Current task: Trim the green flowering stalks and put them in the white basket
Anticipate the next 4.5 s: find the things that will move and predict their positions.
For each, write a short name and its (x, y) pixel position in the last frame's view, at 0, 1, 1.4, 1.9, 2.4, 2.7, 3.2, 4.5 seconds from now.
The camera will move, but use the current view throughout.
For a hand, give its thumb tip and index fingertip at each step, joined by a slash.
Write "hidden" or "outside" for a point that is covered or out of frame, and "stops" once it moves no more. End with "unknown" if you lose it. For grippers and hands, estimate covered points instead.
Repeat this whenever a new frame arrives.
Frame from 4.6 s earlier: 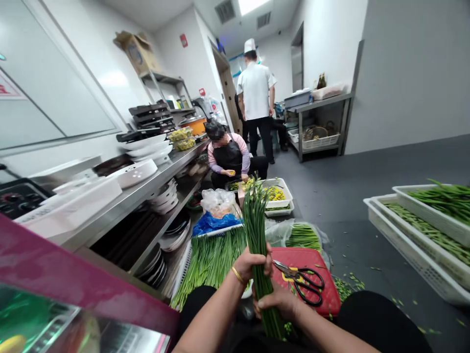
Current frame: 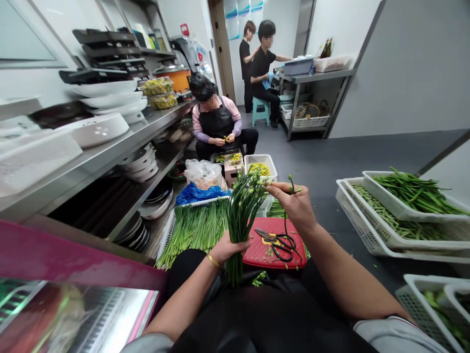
large bundle of green flowering stalks: (239, 226) (225, 224) (227, 231) (227, 229) (228, 220) (235, 221) (239, 216) (247, 224)
small bunch of green flowering stalks: (286, 209) (339, 171) (276, 208) (281, 210) (286, 211) (267, 213) (273, 210) (303, 194)
left hand: (252, 245)/(246, 244) (235, 241)/(234, 236) (235, 257)/(233, 251) (236, 245)/(235, 241) (242, 233)/(236, 237) (245, 236)/(239, 241) (238, 231)/(237, 230) (250, 243)/(246, 242)
right hand: (265, 188)/(264, 186) (365, 134)/(356, 150) (266, 176)/(262, 184) unknown

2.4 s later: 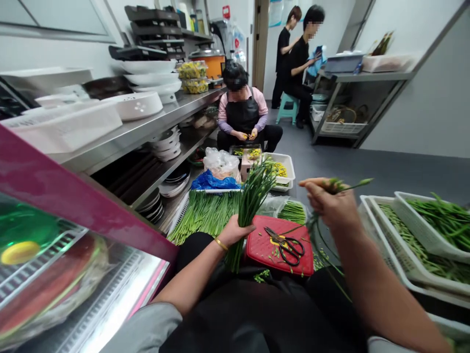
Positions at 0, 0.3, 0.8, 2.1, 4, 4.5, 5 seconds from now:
large bundle of green flowering stalks: (246, 212) (252, 215) (255, 210) (263, 220) (249, 210) (255, 213) (258, 207)
small bunch of green flowering stalks: (316, 216) (294, 213) (302, 211) (341, 202) (348, 199) (316, 200) (385, 204)
left hand: (259, 228)/(250, 229) (260, 230)/(252, 234) (252, 225)/(251, 224) (264, 239)/(259, 237) (258, 224)/(251, 226) (257, 228)/(257, 226) (256, 221)/(255, 221)
right hand: (297, 185)/(290, 185) (282, 187)/(278, 188) (280, 184)/(283, 192) (358, 151)/(350, 163) (376, 144)/(375, 167) (311, 159)/(316, 171) (409, 148)/(403, 167)

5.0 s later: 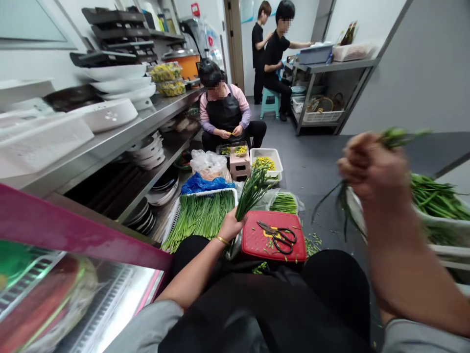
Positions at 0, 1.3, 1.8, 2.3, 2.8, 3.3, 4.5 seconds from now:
large bundle of green flowering stalks: (245, 203) (245, 211) (254, 209) (236, 216) (233, 211) (238, 212) (247, 215)
small bunch of green flowering stalks: (347, 184) hidden hidden (299, 225) (263, 204) (268, 207) (284, 212)
left hand: (245, 217)/(244, 217) (243, 217)/(244, 215) (246, 225)/(248, 222) (241, 224)/(244, 218) (237, 231)/(244, 225) (244, 234)/(253, 225) (258, 229)/(256, 227)

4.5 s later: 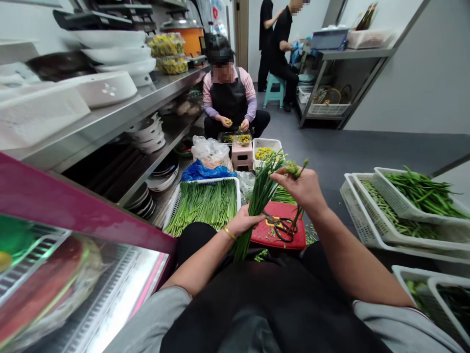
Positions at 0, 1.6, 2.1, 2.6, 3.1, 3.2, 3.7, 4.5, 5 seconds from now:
large bundle of green flowering stalks: (256, 203) (254, 198) (250, 192) (247, 188) (252, 189) (252, 189) (251, 191) (248, 194) (246, 179)
small bunch of green flowering stalks: (300, 201) (326, 195) (329, 207) (304, 205) (345, 214) (338, 220) (321, 227) (354, 224) (351, 230)
left hand: (269, 217)/(264, 215) (254, 210)/(253, 205) (246, 188)/(249, 188) (254, 184)/(254, 184) (254, 184)/(257, 181) (254, 184)/(257, 181) (252, 186)/(254, 183) (246, 188)/(249, 187) (259, 190)/(253, 189)
right hand: (272, 173)/(276, 177) (300, 174)/(294, 173) (315, 181)/(312, 178) (301, 200)/(291, 193) (340, 203)/(328, 195) (335, 209)/(320, 205) (318, 215)/(303, 206) (348, 213)/(335, 205) (332, 209)/(321, 211)

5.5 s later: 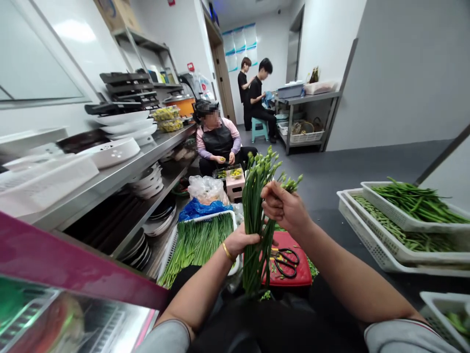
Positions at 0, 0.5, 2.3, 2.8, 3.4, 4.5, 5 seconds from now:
large bundle of green flowering stalks: (253, 221) (248, 231) (239, 236) (239, 239) (229, 219) (236, 236) (235, 237)
small bunch of green flowering stalks: (270, 226) (255, 207) hidden hidden hidden hidden hidden
single green flowering stalk: hidden hidden (246, 182) (259, 184) (242, 239) hidden hidden
left hand: (259, 241)/(270, 234) (255, 249)/(258, 246) (247, 248)/(248, 242) (248, 252)/(249, 246) (239, 221)/(242, 216) (246, 243)/(246, 245) (247, 243)/(244, 243)
right hand: (271, 181)/(263, 196) (262, 180)/(260, 173) (267, 168)/(255, 162) (274, 141)/(274, 151) (227, 200)/(232, 200) (245, 172)/(248, 169) (241, 146)/(248, 154)

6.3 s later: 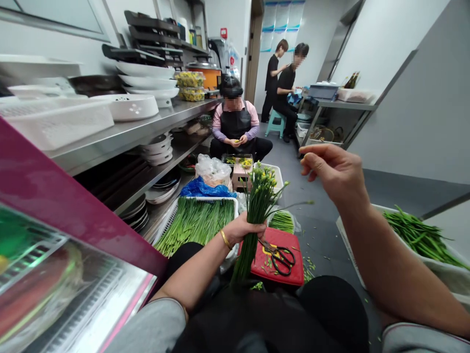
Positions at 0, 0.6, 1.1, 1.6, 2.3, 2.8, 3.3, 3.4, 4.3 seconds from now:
large bundle of green flowering stalks: (254, 222) (269, 233) (264, 231) (271, 232) (270, 233) stops
left hand: (268, 229)/(262, 230) (285, 253)/(273, 251) (277, 246)/(278, 243) (290, 245)/(277, 244) (284, 245)/(279, 246) (286, 245)/(279, 246) (284, 245)/(282, 244) (285, 244)/(282, 242) (286, 248)/(284, 243)
right hand: (303, 156)/(299, 153) (274, 205)/(271, 208) (292, 197)/(291, 191) (283, 212)/(287, 210) (301, 202)/(307, 204) (283, 214)/(282, 216) (295, 205)/(296, 199) (289, 210)/(291, 205) (283, 213)/(280, 207)

